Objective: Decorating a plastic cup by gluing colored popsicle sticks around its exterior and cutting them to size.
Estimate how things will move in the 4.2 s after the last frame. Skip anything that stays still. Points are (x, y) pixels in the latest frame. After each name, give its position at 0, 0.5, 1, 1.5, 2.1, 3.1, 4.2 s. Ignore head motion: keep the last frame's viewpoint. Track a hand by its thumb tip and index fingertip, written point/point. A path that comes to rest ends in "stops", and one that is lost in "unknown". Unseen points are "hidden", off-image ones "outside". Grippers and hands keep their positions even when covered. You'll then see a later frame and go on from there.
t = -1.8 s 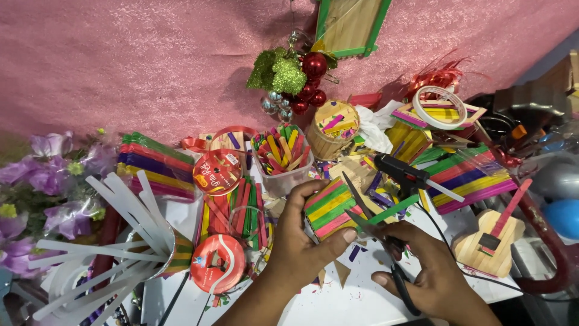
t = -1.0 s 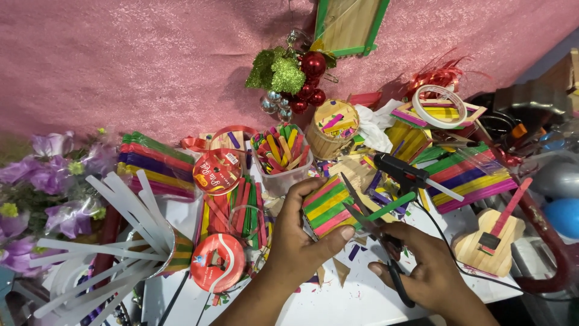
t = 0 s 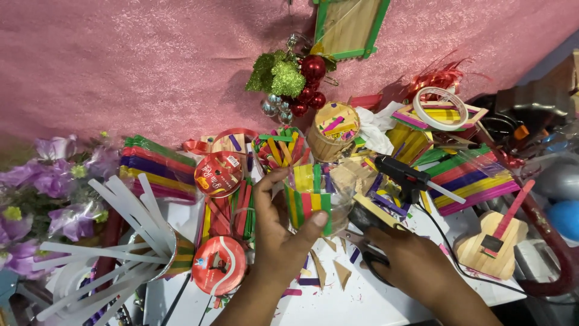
plastic cup covered with colored sticks: (317, 201) (357, 221) (350, 215) (348, 219) (337, 206) (345, 212) (342, 212)
black-handled scissors: (357, 241) (368, 234) stops
left hand: (320, 215)/(286, 174) (354, 242)/(339, 217) (330, 216)/(328, 233) (347, 228)/(341, 226) (348, 227)/(347, 230) (356, 239)/(346, 242) (358, 237)/(340, 243)
right hand: (372, 266)/(368, 237) (380, 262)/(384, 187) (361, 235)/(359, 177) (348, 146)/(349, 127) (281, 134)/(276, 137) (298, 142)/(303, 143) (284, 153)/(292, 148)

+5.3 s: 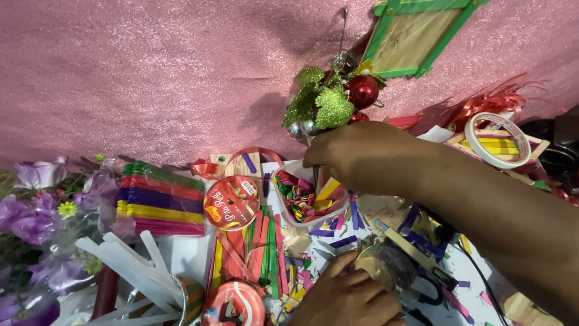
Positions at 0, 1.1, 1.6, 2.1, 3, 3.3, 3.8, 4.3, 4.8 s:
plastic cup covered with colored sticks: (385, 269) (382, 274) (384, 277) (384, 278) (403, 310) outside outside outside outside
black-handled scissors: (422, 297) (422, 297) (422, 297) (422, 297) (422, 297) (422, 297) (422, 297) (393, 300) (408, 306)
purple popsicle stick: hidden hidden hidden (318, 174) (503, 220) (403, 248) (354, 296) (320, 256) (306, 256)
left hand: (408, 310)/(382, 309) (403, 311)/(382, 307) (401, 316)/(384, 308) (398, 318)/(382, 308) (349, 272)/(339, 261) (383, 312)/(375, 312) outside/(401, 317) (341, 265)/(348, 246) (329, 263)/(335, 246)
right hand: (335, 166)/(327, 188) (317, 173)/(308, 173) (319, 174)/(320, 173) (320, 156)/(319, 151) (545, 296)/(561, 289) (446, 292)/(449, 283) outside/(425, 315) outside/(398, 287) outside/(416, 295)

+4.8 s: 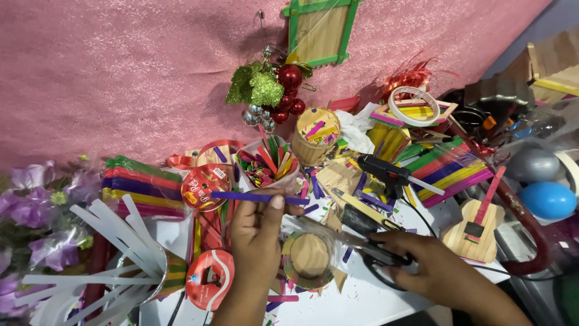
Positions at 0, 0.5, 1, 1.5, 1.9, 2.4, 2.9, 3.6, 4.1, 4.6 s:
black-handled scissors: (362, 246) (379, 223) (382, 216) (347, 225) (342, 220) (344, 220) (347, 221) (361, 235) (330, 211) (330, 211)
purple popsicle stick: (261, 197) (267, 208) (261, 207) (279, 224) (292, 231) (296, 231) (292, 230) (315, 208) (321, 200) (294, 199)
left hand: (278, 199)/(284, 189) (293, 205)/(287, 202) (285, 201)/(280, 198) (307, 218)/(298, 213) (325, 224)/(311, 216) (325, 225)/(313, 215) (323, 222)/(313, 215) (326, 223)/(316, 235) (317, 218)/(318, 221) (311, 216)/(304, 210)
right hand: (385, 271)/(369, 238) (381, 266)/(366, 230) (380, 251)/(366, 225) (357, 265)/(328, 229) (356, 267)/(329, 234) (354, 263)/(340, 245) (351, 266)/(337, 233) (374, 262)/(374, 228) (401, 206)/(405, 206) (395, 194)/(400, 185)

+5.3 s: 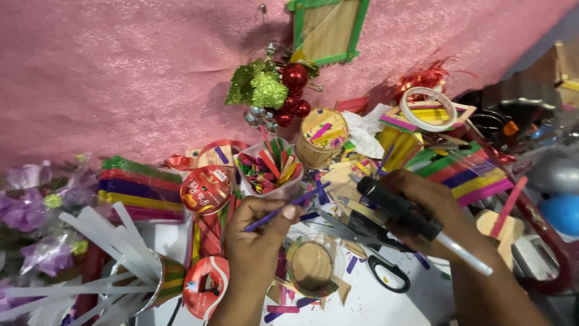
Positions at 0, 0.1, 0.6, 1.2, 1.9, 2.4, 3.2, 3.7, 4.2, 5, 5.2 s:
purple popsicle stick: (287, 206) (286, 203) (299, 206) (301, 208) stops
black hot glue gun: (398, 208) (382, 216) (347, 211) (345, 205) (353, 203) (353, 206) (346, 203) (337, 210) (338, 208) (336, 211) (338, 222)
left hand: (290, 210)/(280, 212) (286, 206)/(281, 209) (299, 210)/(293, 211) (300, 212)/(295, 214) stops
right hand: (386, 229)/(378, 202) (371, 224)/(366, 195) (347, 235)/(353, 220) (350, 225)/(355, 221) (356, 221)/(356, 217) (354, 224)/(359, 224) (350, 225)/(356, 226) (338, 234)/(347, 231) (340, 230)/(345, 226) (339, 228)/(341, 239) (340, 238)/(340, 225)

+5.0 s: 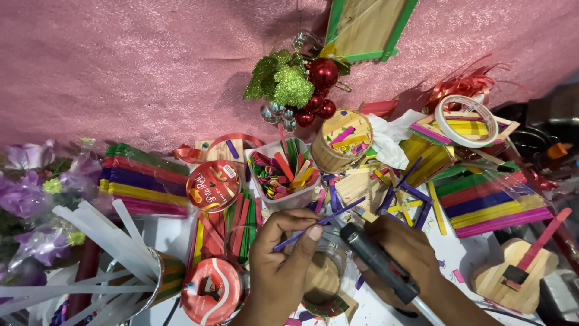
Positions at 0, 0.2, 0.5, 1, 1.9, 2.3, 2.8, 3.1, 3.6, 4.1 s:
purple popsicle stick: (319, 224) (321, 225) (317, 224) (314, 223) (324, 227) (320, 224) (311, 220) (296, 212) (296, 216) (305, 220)
black hot glue gun: (379, 263) (373, 267) (381, 261) (405, 243) (375, 269) (373, 267) (415, 227) (449, 187) (418, 193) (415, 195)
left hand: (314, 231)/(311, 228) (316, 231)/(311, 230) (312, 230)/(309, 229) (309, 230)/(305, 229) (319, 233)/(317, 232) (315, 231)/(313, 229) (303, 225)/(298, 229) (287, 221)/(288, 221) (285, 224)/(286, 224) (291, 229)/(295, 222)
right hand: (359, 252)/(360, 264) (357, 260)/(359, 245) (360, 257)/(366, 254) (383, 241)/(384, 230) (355, 263)/(361, 254) (354, 259)/(360, 251) (395, 235)/(398, 228) (434, 200)/(436, 191) (409, 209)/(409, 199) (423, 226)/(434, 217)

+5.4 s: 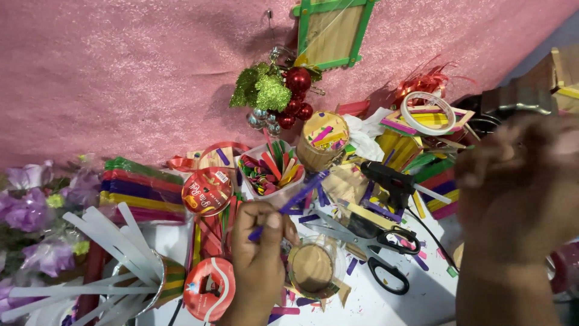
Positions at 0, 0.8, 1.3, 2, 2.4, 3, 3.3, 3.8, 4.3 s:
plastic cup covered with colored sticks: (314, 267) (322, 284) (329, 248) (325, 249) (325, 251) (327, 253) (329, 256) (330, 257) (331, 261)
purple popsicle stick: (289, 206) (359, 184) (401, 182) (357, 216) (350, 219) (346, 224) (348, 227) (344, 230) (343, 232)
left hand: (275, 216)/(277, 218) outside/(325, 288) (315, 237)/(323, 211) (353, 282)/(320, 216) (349, 276)/(318, 217) (350, 282)/(321, 222) (352, 287)/(324, 224) (354, 287)/(327, 226) (357, 293)/(326, 238)
right hand: (559, 128)/(535, 137) (364, 201)/(363, 193) (404, 187)/(401, 178) (361, 213)/(357, 206) (352, 216)/(349, 214) (347, 223)/(345, 218) (348, 224)/(344, 218) (344, 228)/(341, 223) (345, 229)/(343, 222)

